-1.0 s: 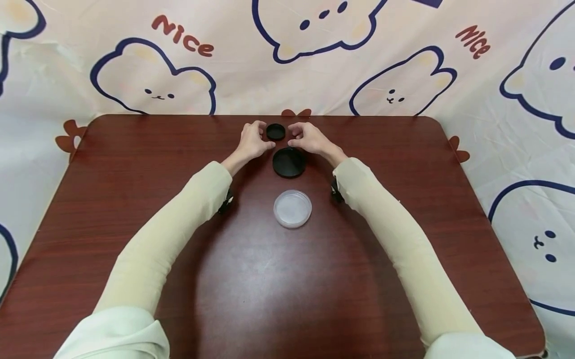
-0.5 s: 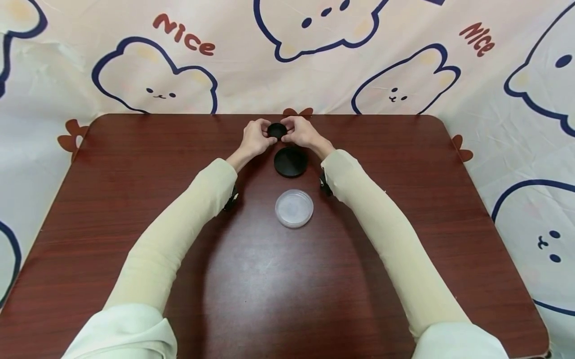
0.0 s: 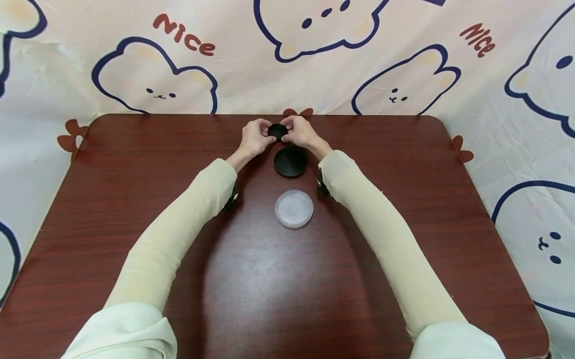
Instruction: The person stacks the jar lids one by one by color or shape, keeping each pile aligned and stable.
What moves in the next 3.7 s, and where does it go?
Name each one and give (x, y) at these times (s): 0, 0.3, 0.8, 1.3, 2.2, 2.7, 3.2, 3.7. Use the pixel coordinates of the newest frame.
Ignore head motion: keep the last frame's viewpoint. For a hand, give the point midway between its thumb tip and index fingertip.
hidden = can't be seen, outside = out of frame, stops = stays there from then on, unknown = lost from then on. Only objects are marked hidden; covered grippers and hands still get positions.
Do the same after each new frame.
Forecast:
small black jar lid: (278, 131) (277, 129) (280, 129) (281, 135) (291, 153) (290, 156) stops
left hand: (267, 131) (267, 130) (269, 129) (272, 136) (280, 154) (281, 157) stops
right hand: (275, 131) (275, 129) (277, 130) (279, 135) (288, 153) (288, 156) stops

